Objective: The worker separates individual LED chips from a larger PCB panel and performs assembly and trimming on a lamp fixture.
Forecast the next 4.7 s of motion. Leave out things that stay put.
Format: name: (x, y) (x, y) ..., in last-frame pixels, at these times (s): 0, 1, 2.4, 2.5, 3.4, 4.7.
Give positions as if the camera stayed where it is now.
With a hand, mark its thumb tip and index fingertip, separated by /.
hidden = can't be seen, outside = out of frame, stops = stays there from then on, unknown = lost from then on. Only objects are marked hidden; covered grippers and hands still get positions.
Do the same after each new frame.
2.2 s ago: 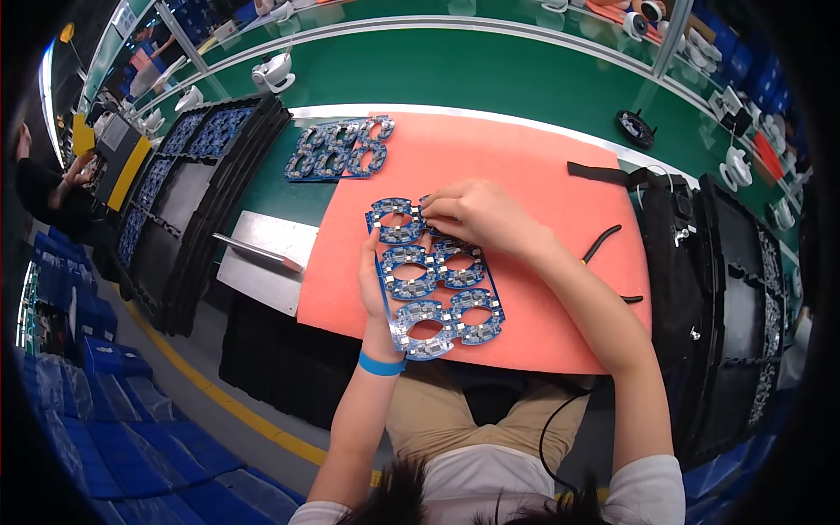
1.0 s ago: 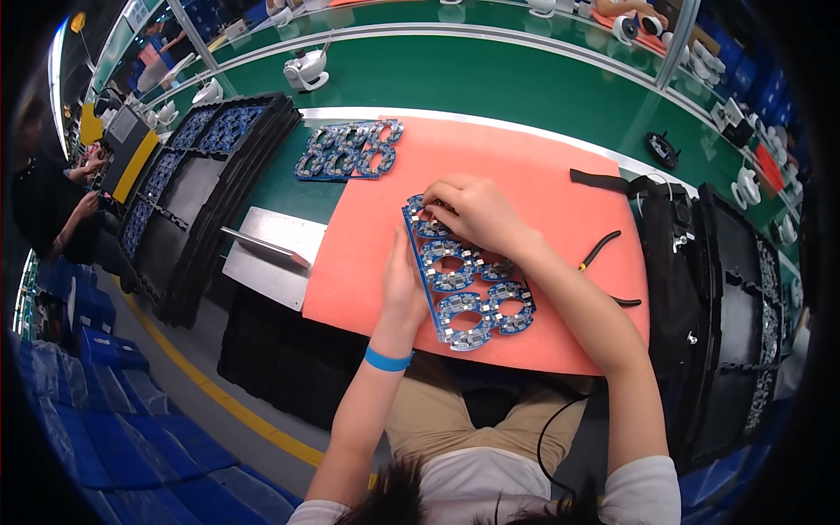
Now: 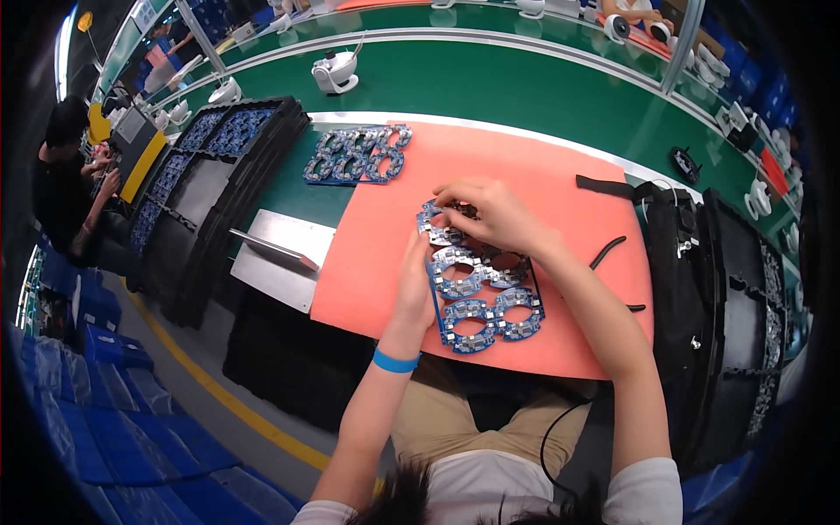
blue PCB panel of six ring boards: (478, 276) (485, 270) (479, 248) (479, 248) (476, 244) (468, 242)
left hand: (423, 233)/(442, 215) (445, 247)/(441, 207) (453, 266)/(449, 213) (456, 275)/(450, 213) (456, 277)/(437, 209) (449, 276)/(435, 215)
right hand: (449, 215)/(446, 206) (454, 204)/(456, 191) (451, 238)/(444, 223) (451, 240)/(446, 227) (464, 248)/(455, 238) (491, 244)/(488, 233)

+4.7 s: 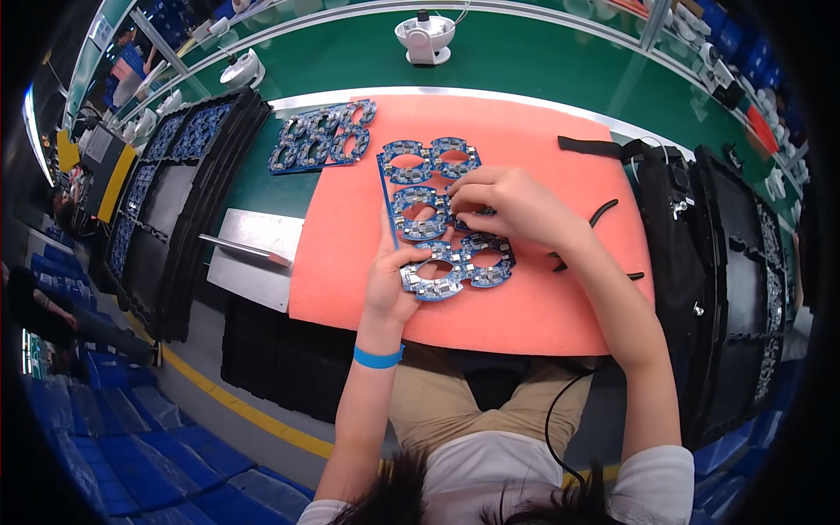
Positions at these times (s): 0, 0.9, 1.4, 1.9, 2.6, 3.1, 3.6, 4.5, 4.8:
blue PCB panel of six ring boards: (444, 217) (442, 217) (441, 218) (442, 219) (440, 217) (437, 219) (424, 209) stops
left hand: (426, 256)/(406, 191) (420, 250)/(402, 196) (417, 249)/(404, 197) (416, 242)/(413, 199) (413, 243)/(411, 203) (411, 242)/(411, 203) (404, 243)/(391, 202) (392, 236)/(400, 208) (393, 236)/(401, 207)
right hand: (469, 217)/(464, 206) (466, 204)/(462, 189) (474, 197)/(474, 187) (425, 167)/(427, 159) (473, 158)/(464, 147) (470, 163)/(468, 152) (479, 153)/(477, 145) (471, 202)/(460, 193) (466, 194)/(459, 187)

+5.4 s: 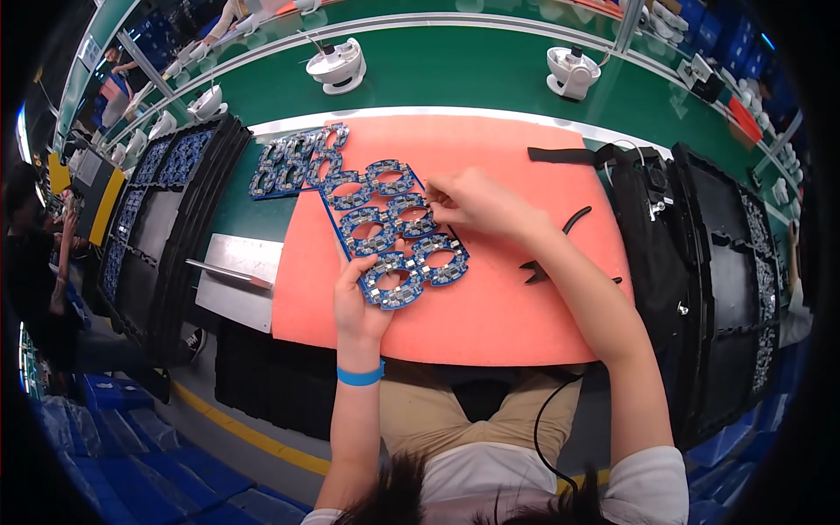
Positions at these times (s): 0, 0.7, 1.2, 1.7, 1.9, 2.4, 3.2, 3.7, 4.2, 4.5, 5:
blue PCB panel of six ring boards: (392, 230) (376, 228) (378, 235) (380, 231) (371, 236) (370, 232) (362, 235) (339, 260) (363, 227) (353, 226) (354, 227)
black and yellow cutting pliers: (564, 256) (564, 256) (564, 256) (564, 256) (560, 263) (767, 194) hidden hidden hidden hidden hidden
left hand: (367, 256)/(373, 228) (347, 263)/(354, 231) (354, 264)/(347, 233) (361, 260)/(340, 226) (349, 262)/(340, 232) (337, 259)/(340, 234) (319, 277)/(320, 244) (303, 304)/(312, 273) (333, 264)/(347, 226) stops
right hand: (434, 213)/(428, 202) (541, 97)/(542, 75) (601, 90)/(606, 78) (603, 126)/(599, 118) (560, 245)/(559, 233) (764, 204)/(763, 216) (775, 235)/(776, 241) (426, 190)/(429, 195) (417, 211)/(406, 199) (437, 240)/(429, 230) (418, 251)/(408, 241)

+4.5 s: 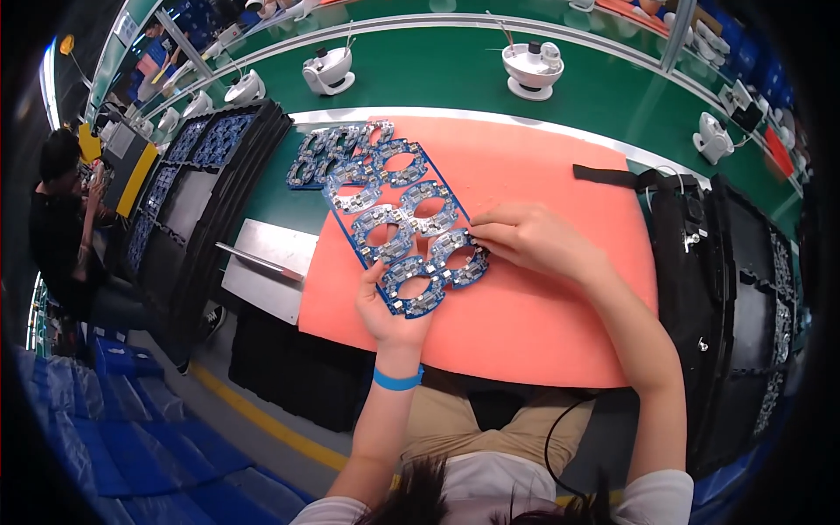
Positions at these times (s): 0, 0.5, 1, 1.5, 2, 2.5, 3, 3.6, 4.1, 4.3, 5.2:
left hand: (380, 260)/(396, 218) (382, 260)/(397, 219) (380, 255)/(394, 219) (353, 252)/(396, 214) stops
right hand: (488, 247)/(482, 236) (469, 256)/(461, 245) (461, 269)/(448, 252) (436, 276)/(426, 260) (429, 290)/(412, 277) (431, 302)/(424, 290) (452, 285)/(447, 275) (478, 257)/(468, 247) (504, 216)/(494, 201) (501, 233)/(492, 223) (488, 253)/(476, 245)

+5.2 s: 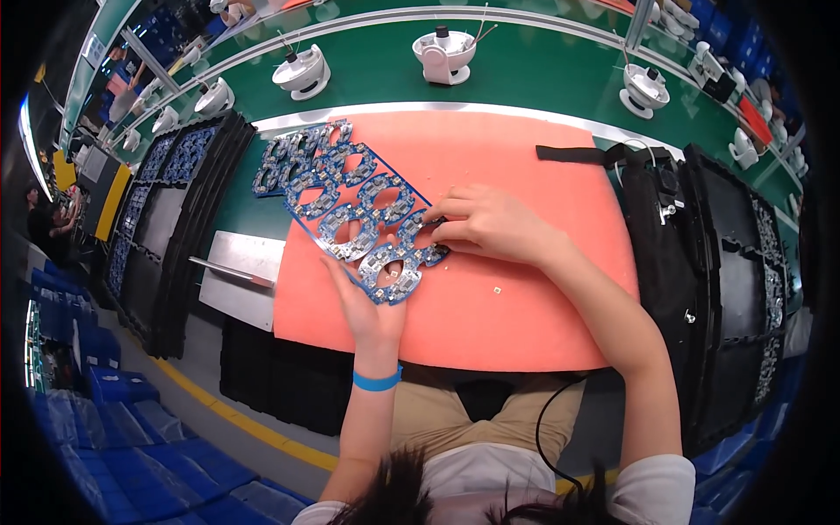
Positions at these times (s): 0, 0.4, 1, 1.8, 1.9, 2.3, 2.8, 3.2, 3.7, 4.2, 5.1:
blue PCB panel of six ring boards: (366, 219) (365, 219) (370, 219) (481, 131) (510, 117) (494, 138) (495, 144) (422, 178) (445, 143) (220, 222) (197, 236)
left hand: (319, 253)/(352, 217) (318, 254)/(352, 217) (317, 250)/(349, 214) (348, 237)/(371, 207) (355, 216)/(375, 187) (454, 193)/(455, 174) (433, 211)/(422, 188) (379, 203)/(383, 174) (313, 246)/(324, 223) (344, 306)/(345, 295) (350, 309)/(349, 292)
right hand: (450, 245)/(436, 238) (445, 248)/(434, 238) (441, 215)/(434, 208) (535, 106)/(520, 114) (562, 98)/(549, 107) (541, 173)/(542, 162) (552, 173)/(554, 161) (506, 174)/(490, 182) (519, 134)/(501, 134) (226, 165)/(228, 164) (189, 189)/(194, 191)

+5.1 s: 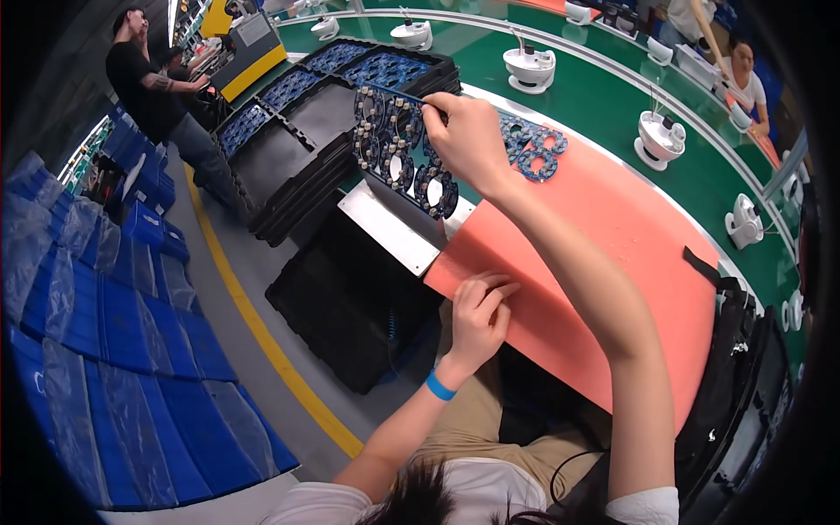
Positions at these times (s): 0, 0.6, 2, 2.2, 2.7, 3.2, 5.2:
blue PCB panel of six ring boards: (406, 151) (416, 151) (368, 223) (416, 196) (419, 197) (425, 196) (454, 185)
blue PCB panel of six ring boards: (516, 144) (516, 144) (516, 144) (516, 144) (475, 123) stops
thin blue PCB edge strip: hidden hidden (510, 195) (500, 193) (500, 193) (509, 191) (564, 209)
left hand: (502, 299)/(512, 285) (502, 297)/(513, 283) (390, 256)/(342, 240) (441, 231)/(393, 211) (448, 230)/(406, 210) (449, 228)/(397, 213) (472, 218)/(431, 192)
right hand: (431, 104)/(426, 109) (457, 118)/(455, 129) (543, 187)/(532, 179) (530, 165)/(525, 157) (502, 159)/(507, 157) (540, 183)/(535, 179) (603, 236)/(600, 229)

